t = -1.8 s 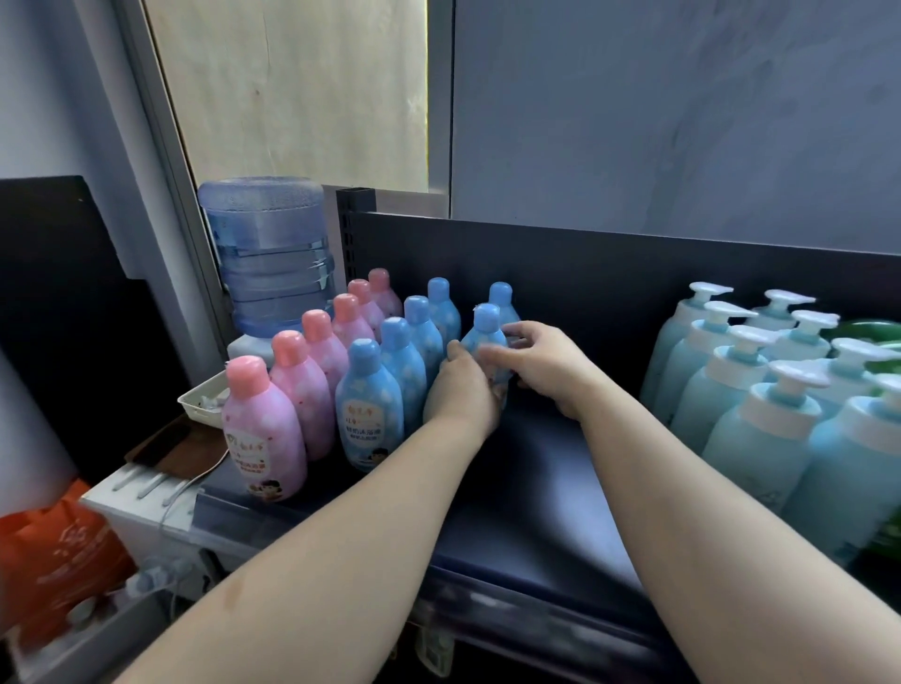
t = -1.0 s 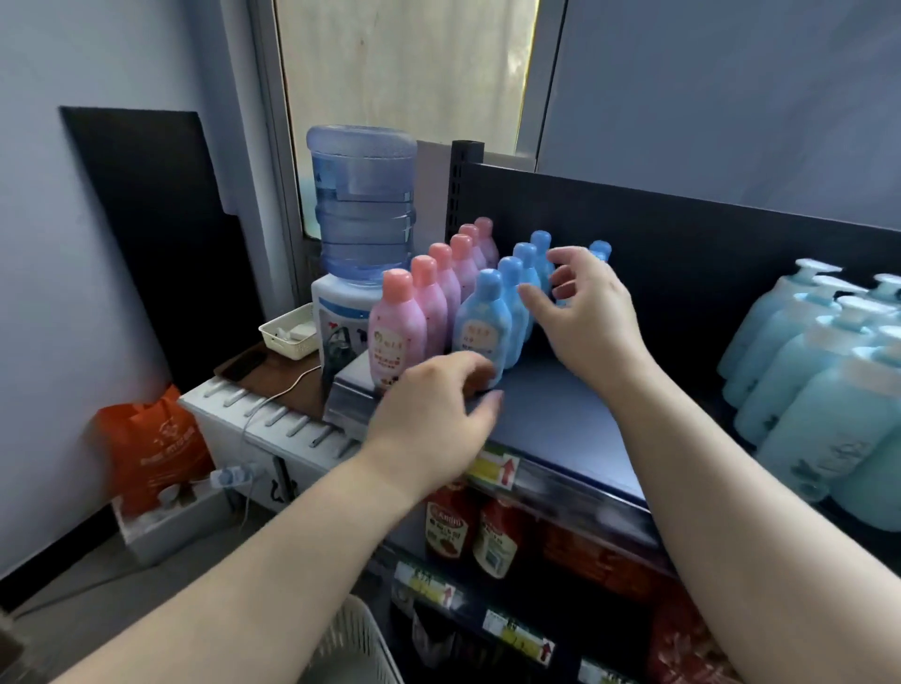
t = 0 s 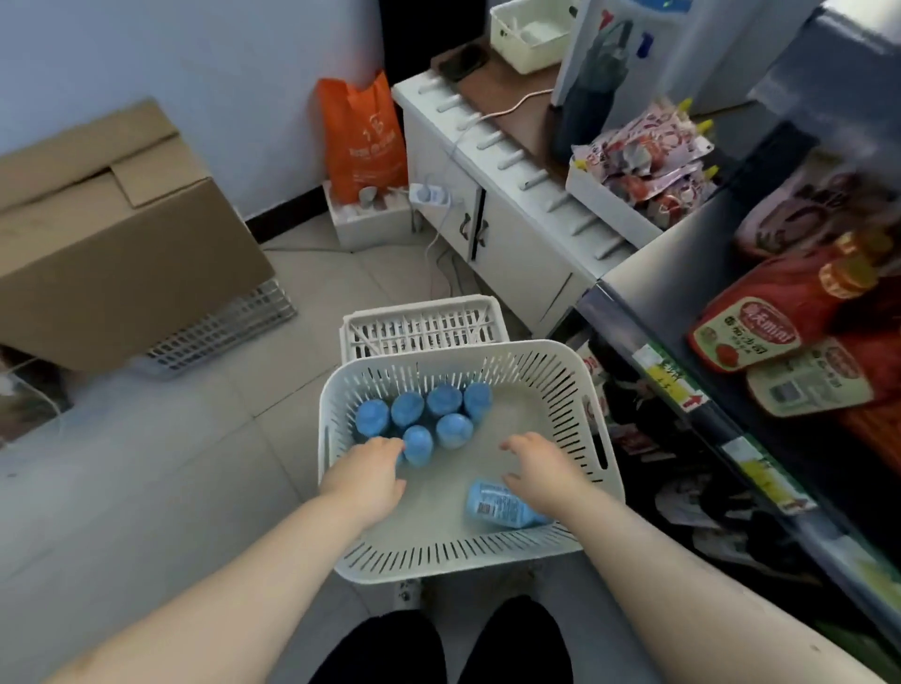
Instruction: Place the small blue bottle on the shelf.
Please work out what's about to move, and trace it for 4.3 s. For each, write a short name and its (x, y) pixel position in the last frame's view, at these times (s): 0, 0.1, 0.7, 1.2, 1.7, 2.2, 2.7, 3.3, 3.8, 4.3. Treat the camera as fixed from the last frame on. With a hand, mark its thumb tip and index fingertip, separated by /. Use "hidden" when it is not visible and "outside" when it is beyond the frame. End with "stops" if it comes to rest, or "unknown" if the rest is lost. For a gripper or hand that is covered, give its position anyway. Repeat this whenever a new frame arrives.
small blue bottle: (504, 505) (504, 505) (487, 501) (484, 493) (511, 436) (729, 404) hidden outside outside outside
small blue bottle: (417, 444) (417, 444) (422, 442) (428, 447) (426, 394) (561, 331) outside hidden outside outside
left hand: (407, 473)/(403, 442) (410, 471)/(406, 438) (423, 448)/(418, 423) (435, 460)/(423, 442) (438, 411)/(426, 363) (587, 376)/(581, 279) unknown
right hand: (502, 472)/(498, 437) (499, 475)/(493, 444) (495, 529)/(500, 491) (489, 511)/(499, 492) (519, 433)/(512, 405) (717, 429)/(694, 334) unknown

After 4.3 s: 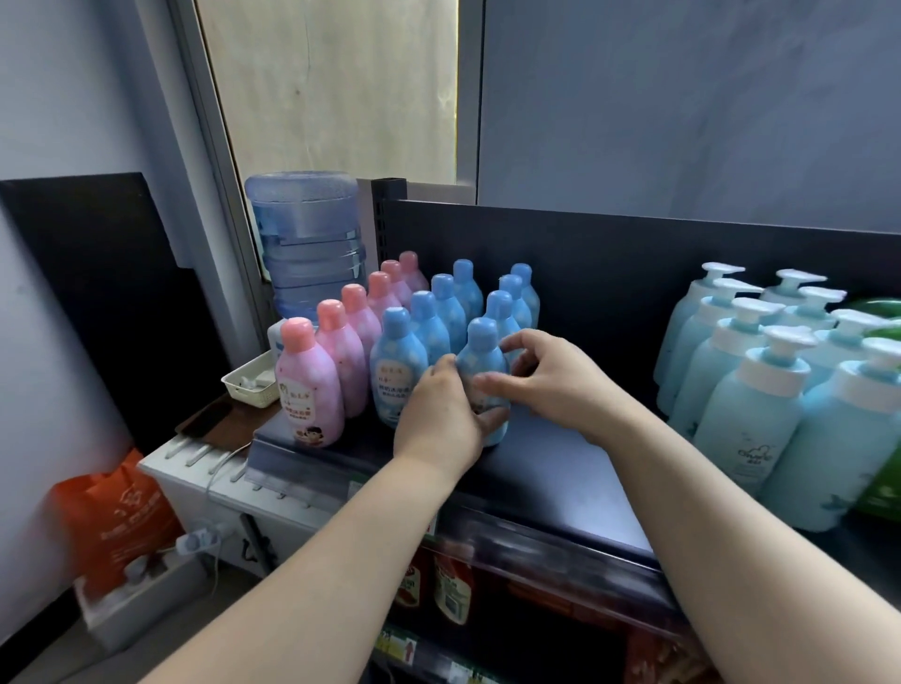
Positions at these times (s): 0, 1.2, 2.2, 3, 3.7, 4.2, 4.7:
small blue bottle: (484, 381) (490, 362) stops
small blue bottle: outside outside outside outside outside (220, 522) (322, 452)
small blue bottle: outside outside outside outside (219, 664) (405, 446) (457, 399)
left hand: (510, 409)/(467, 378) outside outside outside (108, 678)/(115, 625) (223, 510)/(244, 454) (330, 440)/(335, 389)
right hand: (472, 376)/(492, 359) outside/(190, 647) outside outside (206, 658)/(214, 606) (402, 440)/(409, 388) (450, 390)/(466, 345)

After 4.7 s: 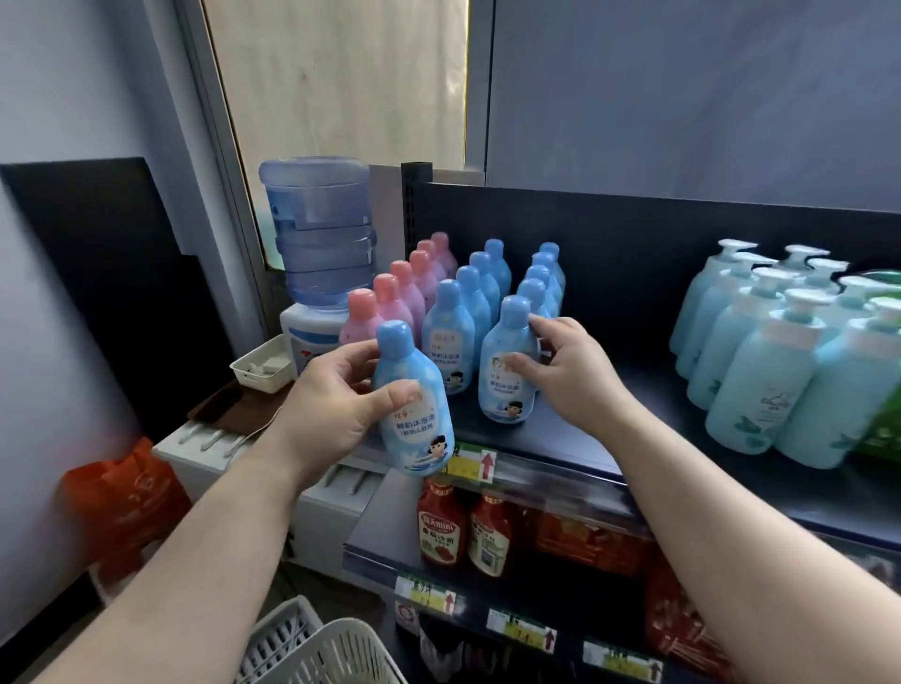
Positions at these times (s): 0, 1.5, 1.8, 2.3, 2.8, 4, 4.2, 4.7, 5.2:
small blue bottle: (412, 401) (505, 369) (506, 371) (507, 353) stops
small blue bottle: (508, 362) (590, 296) (593, 275) stops
small blue bottle: outside outside outside outside outside outside outside outside (390, 554)
small blue bottle: hidden hidden hidden hidden hidden outside outside outside (275, 550)
left hand: (417, 391)/(413, 349) (553, 294)/(551, 280) (552, 299)/(550, 278) (382, 469)/(372, 428) outside outside outside outside (256, 488)/(261, 469)
right hand: (504, 353)/(514, 314) (584, 292)/(599, 267) (594, 291)/(629, 257) (420, 462)/(424, 404) outside outside outside (276, 636)/(296, 648) (387, 471)/(415, 492)

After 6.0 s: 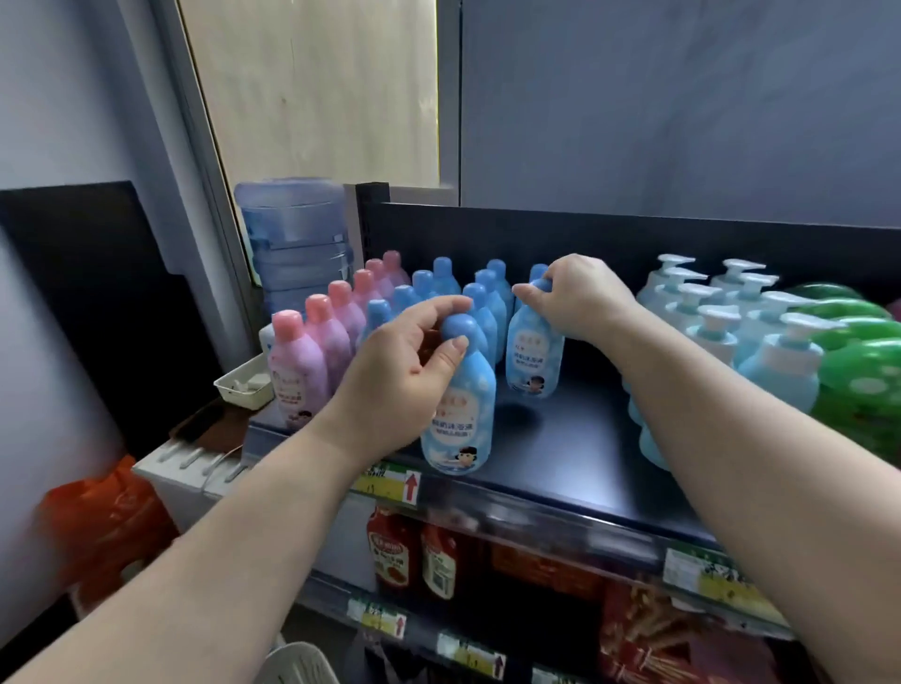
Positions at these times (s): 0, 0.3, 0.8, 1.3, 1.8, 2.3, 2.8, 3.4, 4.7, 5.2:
small blue bottle: (534, 346) (532, 335) (533, 301) stops
small blue bottle: (459, 398) (510, 395) (521, 387) (528, 358) (525, 334) stops
small blue bottle: outside outside outside outside outside outside outside outside outside (127, 683)
left hand: (467, 337)/(477, 299) (516, 343)/(519, 307) (527, 336)/(527, 306) (518, 379)/(508, 331) (475, 428)/(487, 392) (148, 618)/(150, 560) outside outside outside (118, 623)/(118, 621)
right hand: (517, 283)/(552, 303) (514, 286)/(538, 300) (558, 324)/(541, 297) (516, 375)/(532, 354) (498, 352)/(527, 292) (227, 568)/(229, 480) outside outside outside (257, 641)/(255, 637)

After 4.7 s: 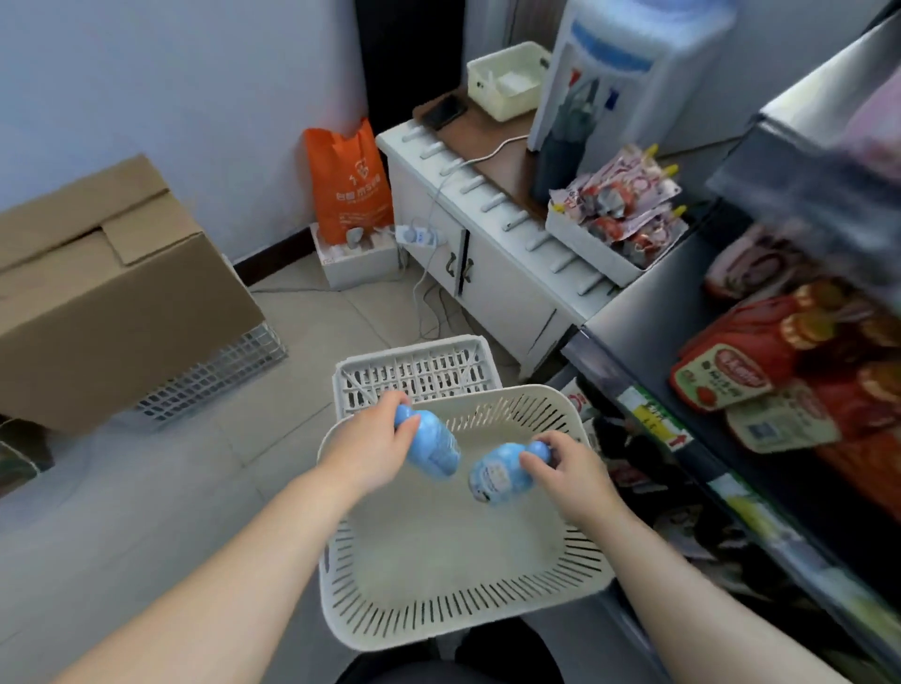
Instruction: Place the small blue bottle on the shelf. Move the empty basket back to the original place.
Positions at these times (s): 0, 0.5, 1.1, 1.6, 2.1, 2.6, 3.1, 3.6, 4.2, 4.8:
small blue bottle: (507, 472) (658, 465) hidden outside outside outside outside outside hidden hidden
small blue bottle: (428, 441) (527, 385) outside outside outside outside outside hidden hidden hidden
left hand: (413, 411)/(409, 399) (559, 331)/(536, 322) unknown
right hand: (525, 455)/(527, 449) (703, 435)/(705, 431) unknown

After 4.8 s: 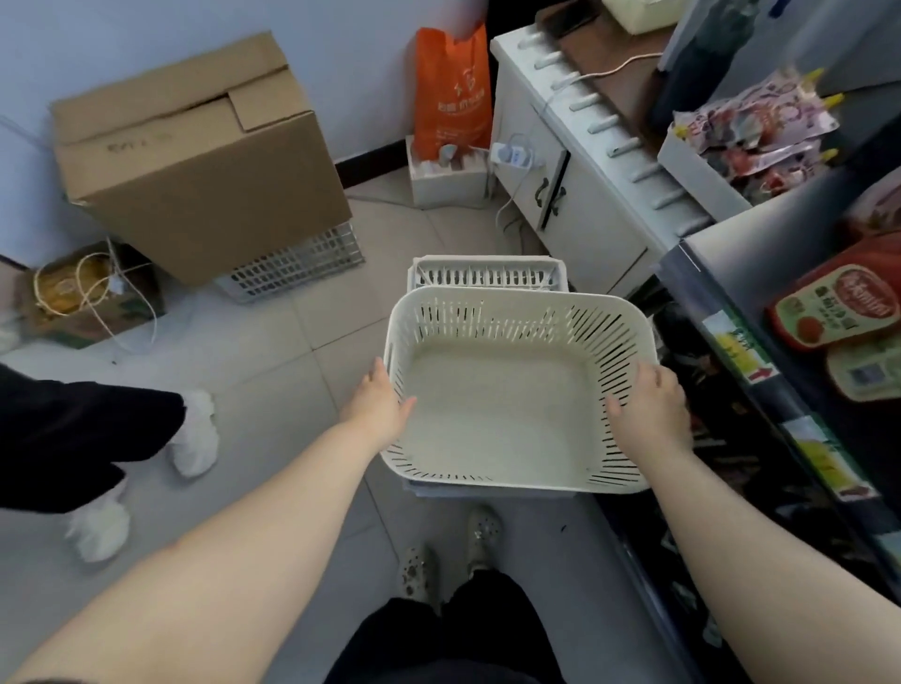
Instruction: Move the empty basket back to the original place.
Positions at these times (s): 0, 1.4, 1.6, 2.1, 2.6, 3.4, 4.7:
white slotted plastic basket: (514, 392) (317, 393) (229, 392) (83, 357) (93, 230) (115, 104) (149, 64)
left hand: (412, 396)/(372, 358) (93, 394)/(116, 429) outside outside outside outside outside/(4, 39)
right hand: (610, 399)/(645, 361) (409, 300)/(414, 337) (311, 289)/(317, 335) (137, 228)/(146, 281) (151, 91)/(161, 136) outside/(157, 17) outside

